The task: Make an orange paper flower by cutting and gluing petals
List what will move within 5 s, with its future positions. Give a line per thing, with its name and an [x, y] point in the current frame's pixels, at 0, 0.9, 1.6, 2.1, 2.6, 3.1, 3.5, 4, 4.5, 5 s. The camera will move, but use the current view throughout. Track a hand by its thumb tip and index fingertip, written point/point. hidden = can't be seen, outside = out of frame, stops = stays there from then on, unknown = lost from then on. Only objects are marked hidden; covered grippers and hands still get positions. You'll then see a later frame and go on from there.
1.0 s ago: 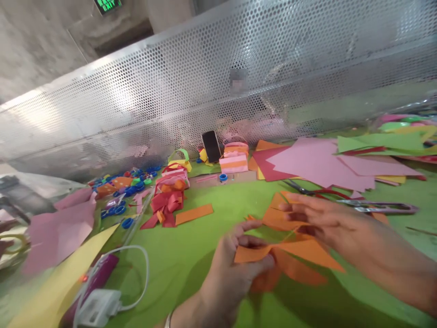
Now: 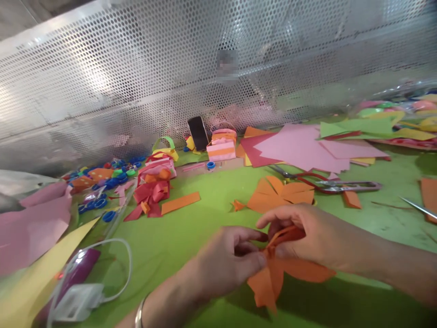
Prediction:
orange paper flower: [277, 260] [238, 219] [236, 211] [248, 219] [253, 220] [253, 217] [248, 219] [254, 236] [244, 229] [245, 231]
small metal thread snips: [348, 187] hidden [285, 189] [276, 207] [279, 206] [283, 205] [285, 217] [285, 216] [272, 210] [268, 220]
left hand: [269, 263]/[278, 248] [249, 218]/[245, 222] [239, 209]/[237, 214] [239, 215]/[222, 216] [243, 227]/[238, 216] [238, 229]/[245, 216] [237, 225]/[241, 223] [249, 227]/[250, 226] [242, 215]/[242, 220] [243, 220]/[249, 221]

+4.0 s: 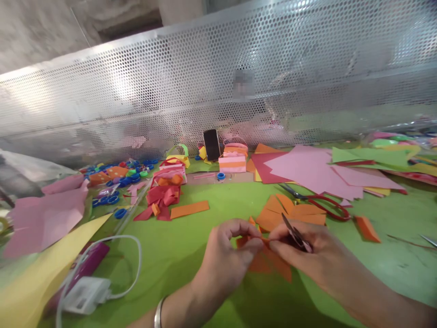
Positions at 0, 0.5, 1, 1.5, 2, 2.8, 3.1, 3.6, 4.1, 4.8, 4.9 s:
orange paper flower: [265, 252] [255, 243] [256, 245] [255, 242] [255, 243] [255, 243] [254, 244] [254, 243] [255, 244] [258, 248] [258, 248]
small metal thread snips: [297, 236] [284, 228] [279, 237] [280, 234] [280, 237] [277, 236] [277, 237] [277, 237] [278, 238] stops
left hand: [260, 241]/[261, 240] [254, 229]/[253, 233] [255, 234]/[260, 235] [253, 227]/[250, 230] [255, 228]/[253, 231] [252, 227]/[255, 229] [253, 229]/[254, 230] [253, 230]/[255, 230] [251, 229]/[257, 232] [256, 234]/[264, 238] [256, 234]/[264, 238]
right hand: [268, 241]/[275, 257] [269, 237]/[262, 220] [268, 241]/[256, 232] [269, 238]/[256, 230] [268, 241]/[255, 231] [268, 239]/[256, 232] [268, 241]/[256, 235] [269, 242]/[261, 242] [269, 241]/[260, 242] [267, 245]/[255, 241] [267, 245]/[255, 242]

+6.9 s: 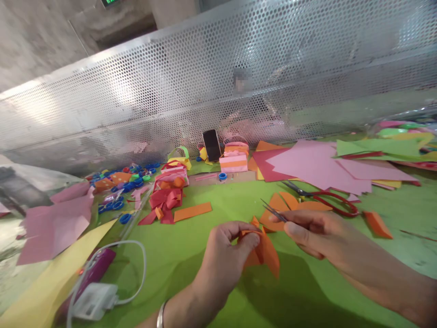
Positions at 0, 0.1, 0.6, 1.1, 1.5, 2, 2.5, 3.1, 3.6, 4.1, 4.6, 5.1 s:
orange paper flower: [262, 249] [262, 249] [262, 241] [261, 235] [262, 233] [252, 234] [270, 244] [275, 238] [272, 237] [271, 235] [273, 242] [277, 244]
small metal thread snips: [283, 219] [291, 224] [298, 238] [301, 229] [297, 230] [302, 185] [369, 196] stops
left hand: [259, 235]/[263, 237] [263, 233]/[262, 238] [270, 245]/[266, 236] [255, 230]/[242, 230] [261, 228]/[253, 229] [252, 221]/[249, 221] [271, 240]/[264, 240] [272, 248]/[273, 257] [269, 242]/[270, 254] [262, 240]/[268, 251] [266, 239]/[271, 249] [266, 243]/[273, 251]
right hand: [277, 226]/[267, 224] [274, 236]/[270, 226] [274, 245]/[283, 252] [272, 233]/[284, 244] [272, 237]/[274, 237] [292, 198]/[286, 187] [286, 219]/[267, 215] [291, 231]/[289, 245] [275, 255]/[263, 229] [285, 241]/[280, 248] [289, 243]/[275, 238] [279, 230]/[271, 230]

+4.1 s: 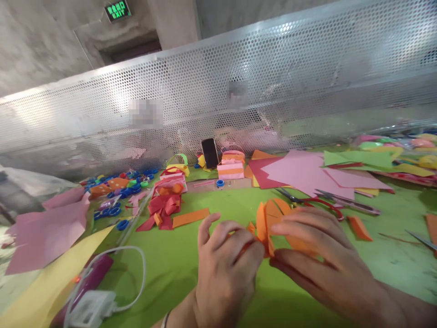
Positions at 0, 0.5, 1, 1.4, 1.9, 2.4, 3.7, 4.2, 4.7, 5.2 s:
orange paper flower: [266, 237] [268, 244] [272, 246] [267, 265] [276, 267] [271, 257] [270, 247] [260, 245] [271, 258] [265, 266]
left hand: [259, 241]/[265, 252] [262, 241]/[267, 250] [263, 245]/[269, 252] [263, 251]/[268, 254] [284, 259]/[266, 258] [276, 247]/[260, 233] [264, 253]/[258, 250] [265, 247]/[267, 242] [260, 253]/[240, 217] [258, 263]/[255, 253]
right hand: [279, 243]/[275, 248] [282, 244]/[270, 239] [274, 232]/[267, 234] [269, 244]/[272, 257] [273, 245]/[266, 241] [269, 247]/[269, 243] [272, 251]/[264, 218] [273, 233]/[271, 211] [274, 249]/[266, 217] [288, 259]/[262, 247]

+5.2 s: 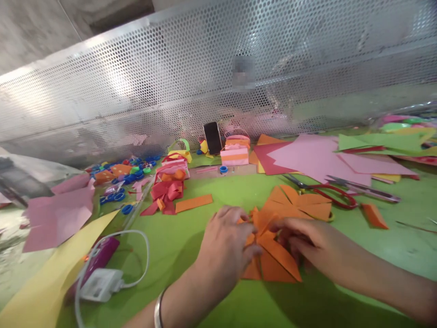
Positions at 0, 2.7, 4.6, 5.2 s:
orange paper flower: [268, 251] [278, 265] [279, 268] [283, 263]
left hand: [260, 247]/[258, 238] [270, 268]/[265, 237] [272, 272]/[273, 249] [267, 270]/[271, 247]

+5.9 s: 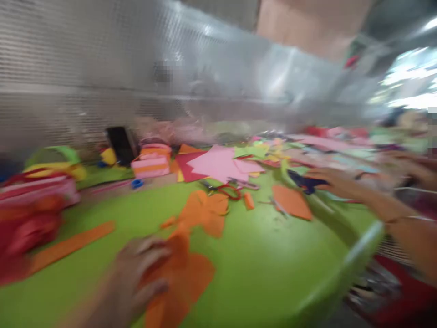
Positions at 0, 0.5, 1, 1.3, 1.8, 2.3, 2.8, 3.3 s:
orange paper flower: [179, 278] [191, 286] [190, 287] [190, 288] stops
left hand: [166, 269]/[174, 255] [172, 288]/[181, 269] [175, 289]/[181, 270] stops
right hand: [311, 174]/[309, 172] [195, 240]/[200, 240] [193, 252]/[190, 262] [193, 252]/[189, 261] [194, 255]/[189, 265] [193, 259]/[193, 270] [193, 257]/[194, 273] [195, 259]/[189, 277]

